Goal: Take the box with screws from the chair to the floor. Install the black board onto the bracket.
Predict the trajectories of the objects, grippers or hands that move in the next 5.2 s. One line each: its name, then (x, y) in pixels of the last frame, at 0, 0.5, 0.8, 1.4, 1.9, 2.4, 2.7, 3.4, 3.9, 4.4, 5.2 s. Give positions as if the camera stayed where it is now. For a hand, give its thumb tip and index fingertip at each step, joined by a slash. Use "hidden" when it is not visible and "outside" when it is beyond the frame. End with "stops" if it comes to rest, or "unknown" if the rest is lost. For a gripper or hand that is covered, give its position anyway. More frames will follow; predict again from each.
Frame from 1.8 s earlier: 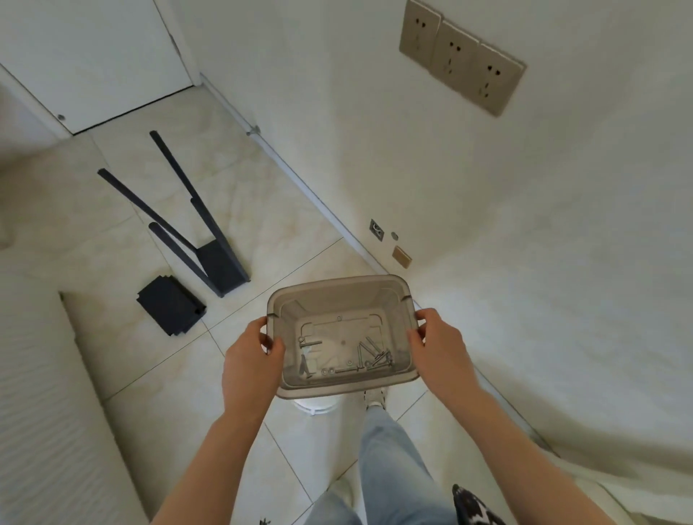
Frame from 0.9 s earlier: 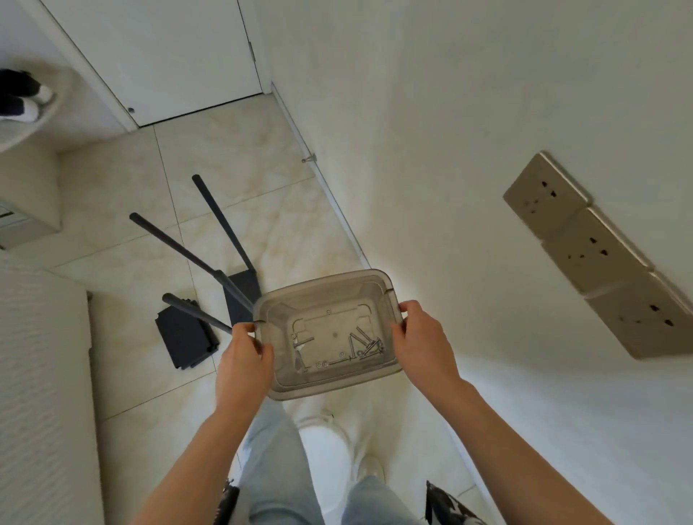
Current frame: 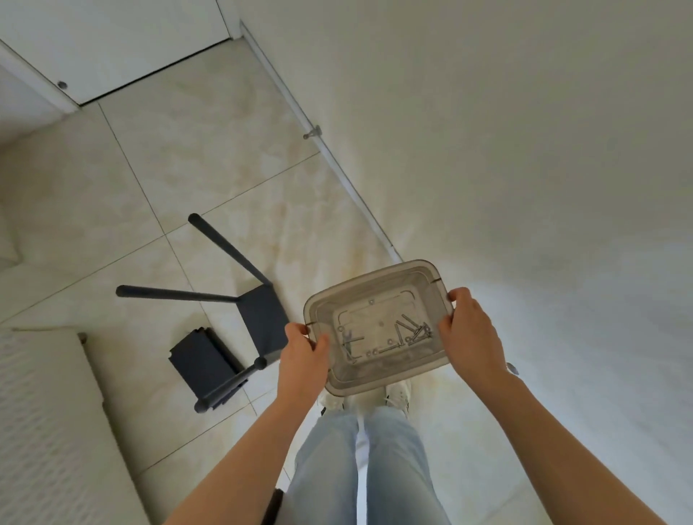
translucent plastic box of screws: (378, 327) (357, 301) (349, 305) (347, 312) (346, 315) (349, 313) (350, 303) (348, 295) (347, 301) stops
black four-pole bracket with base: (263, 318) (263, 318) (263, 318) (263, 318) (263, 318) (263, 318) (263, 318) (263, 318) (263, 318) (263, 318) (272, 339)
left hand: (322, 331)/(310, 330) (325, 317)/(319, 314) (324, 320)/(320, 318) (330, 325)/(326, 325) (332, 329)/(324, 332) (325, 313)/(320, 305) (327, 305)/(327, 300) (332, 305)/(330, 303) (320, 341)/(317, 337) (293, 362)/(290, 363) (268, 349)/(265, 347)
right hand: (446, 315)/(449, 299) (397, 275)/(395, 266) (379, 284)/(378, 277) (371, 292)/(372, 286) (365, 301)/(375, 283) (361, 311)/(376, 299) (362, 297)/(376, 283) (361, 288)/(369, 271) (337, 295)/(339, 280) (311, 319)/(309, 304) (242, 271)/(247, 250)

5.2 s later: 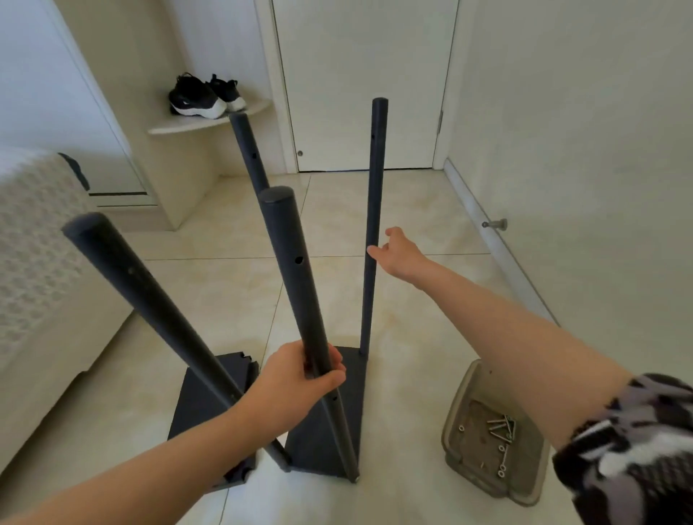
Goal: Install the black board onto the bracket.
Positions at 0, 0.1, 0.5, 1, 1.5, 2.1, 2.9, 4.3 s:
black four-pole bracket with base: (327, 422) (321, 418) (314, 415) (342, 398) (338, 417) (337, 420) stops
black board with notched corners: (208, 406) (208, 406) (208, 406) (208, 406) (208, 406) (208, 406) (208, 406) (217, 418)
left hand: (341, 372)/(339, 362) (336, 376)/(333, 363) (311, 371)/(310, 365) (262, 342)/(260, 321) (224, 342)/(220, 312) (226, 366)/(220, 323) (207, 395)/(211, 370) (167, 472)/(163, 464)
right hand: (370, 245)/(390, 232) (367, 243)/(389, 229) (368, 244)/(371, 240) (420, 260)/(427, 253) (435, 323)/(443, 308) (416, 337)/(426, 315) (386, 405)/(398, 407) (221, 476)/(233, 470)

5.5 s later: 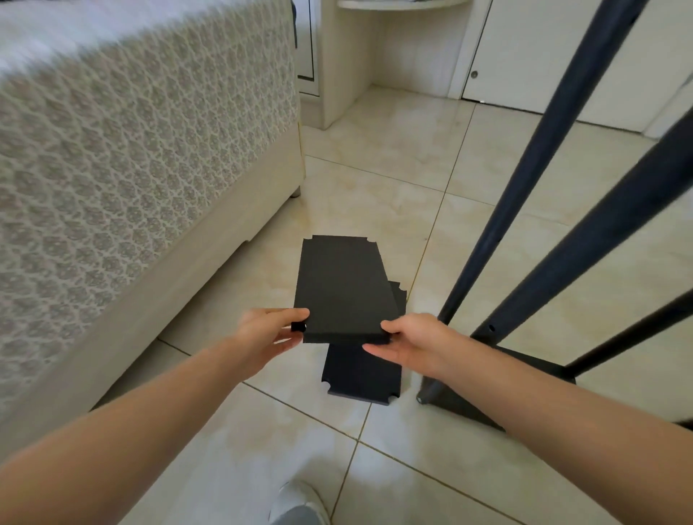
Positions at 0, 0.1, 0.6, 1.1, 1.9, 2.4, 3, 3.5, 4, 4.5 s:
black board with notched corners: (342, 287) (344, 280) (373, 290) (564, 381) outside hidden outside outside outside outside
left hand: (307, 315)/(303, 318) (303, 306)/(301, 311) (276, 250)/(274, 249) (375, 261)/(363, 277) (647, 375)/(584, 372) unknown
right hand: (377, 331)/(374, 322) (382, 322)/(377, 309) (510, 352)/(476, 324) outside unknown

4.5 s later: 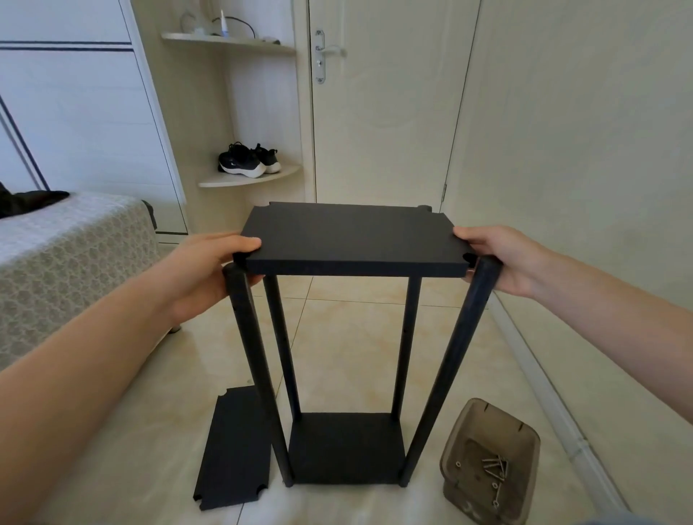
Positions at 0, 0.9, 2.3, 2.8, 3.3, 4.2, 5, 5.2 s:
black board with notched corners: (353, 236) (359, 248) (347, 256) (347, 260) (347, 256) (348, 262) (347, 271) (346, 285)
left hand: (260, 242)/(268, 247) (264, 251)/(271, 250) (264, 245)/(266, 253) (264, 246)/(269, 245) (267, 240)/(273, 239) (265, 245)/(275, 228) (265, 255)/(273, 249) (268, 271)/(276, 270)
right hand: (451, 232)/(443, 241) (456, 242)/(449, 247) (432, 234)/(426, 244) (427, 237)/(417, 233) (430, 238)/(420, 228) (463, 257)/(446, 256) (443, 266)/(433, 261) (444, 277)/(431, 274)

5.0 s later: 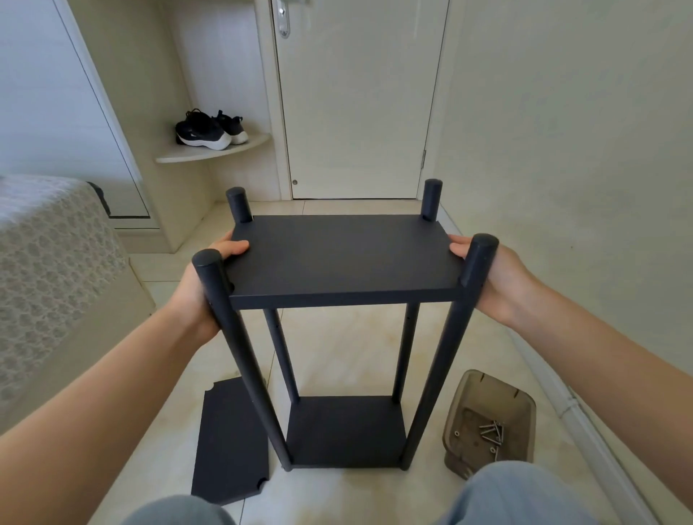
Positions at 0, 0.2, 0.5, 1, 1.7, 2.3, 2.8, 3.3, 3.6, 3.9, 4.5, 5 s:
black four-pole bracket with base: (346, 431) (346, 431) (346, 431) (346, 431) (346, 431) (346, 431) (342, 395) (345, 393) (342, 395) (340, 397) (346, 406) (352, 389)
black board with notched corners: (344, 258) (344, 273) (343, 301) (345, 341) (345, 362) (344, 359) (344, 328) stops
left hand: (246, 245)/(255, 237) (252, 263)/(260, 261) (260, 291)/(269, 281) (271, 334)/(278, 317) (273, 352)/(278, 340) (274, 358)/(278, 358) (281, 344)/(282, 345) (285, 349)/(280, 355) (287, 350)/(281, 357) (287, 352)/(288, 359) (302, 355)/(308, 351) (304, 356)/(308, 345)
right hand: (452, 245)/(439, 239) (452, 257)/(435, 254) (448, 291)/(431, 286) (433, 333)/(421, 322) (420, 358)/(416, 346) (415, 347)/(410, 338) (411, 305)/(404, 309) (433, 338)/(432, 334) (382, 356)/(380, 357) (367, 347)/(364, 342) (371, 344)/(377, 331) (328, 405)/(327, 396)

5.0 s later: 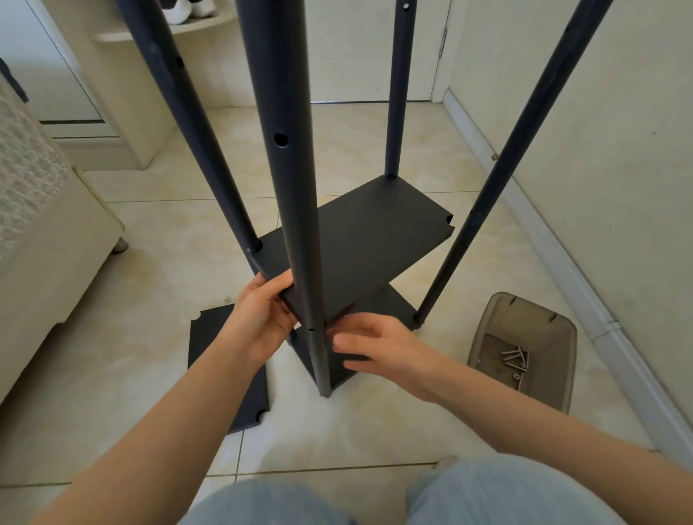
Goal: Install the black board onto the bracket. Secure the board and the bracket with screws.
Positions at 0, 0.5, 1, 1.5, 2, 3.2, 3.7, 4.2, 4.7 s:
black four-pole bracket with base: (363, 316) (368, 314) (349, 326) (362, 329) (381, 336) stops
black board with notched corners: (355, 244) (355, 239) (341, 224) (348, 223) (355, 228) (360, 234) (361, 240) stops
left hand: (296, 276)/(302, 262) (300, 274)/(302, 259) (339, 272)/(337, 258) (354, 273)/(353, 262) (360, 274)/(360, 272) (363, 280)/(363, 280) stops
right hand: (331, 337)/(329, 326) (310, 344)/(318, 336) (375, 310)/(371, 299) (388, 304)/(386, 292) (447, 320)/(443, 312) (440, 360)/(436, 369) (459, 381)/(457, 375) stops

